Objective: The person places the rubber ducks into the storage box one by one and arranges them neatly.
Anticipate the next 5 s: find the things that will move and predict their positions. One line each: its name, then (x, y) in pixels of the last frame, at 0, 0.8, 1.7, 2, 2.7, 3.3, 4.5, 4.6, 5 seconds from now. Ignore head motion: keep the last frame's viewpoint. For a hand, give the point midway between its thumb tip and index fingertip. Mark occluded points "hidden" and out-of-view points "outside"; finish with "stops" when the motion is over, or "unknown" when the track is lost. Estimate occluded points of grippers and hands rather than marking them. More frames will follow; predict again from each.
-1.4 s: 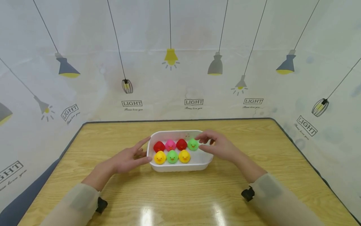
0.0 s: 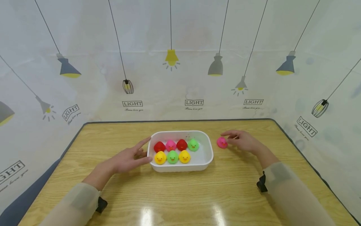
pink rubber duck: (222, 143) (222, 143) (224, 137) (220, 137) (203, 145) (196, 149) (196, 155) stops
right hand: (221, 137) (220, 142) (222, 137) (219, 137) (202, 144) (196, 147) (195, 154) stops

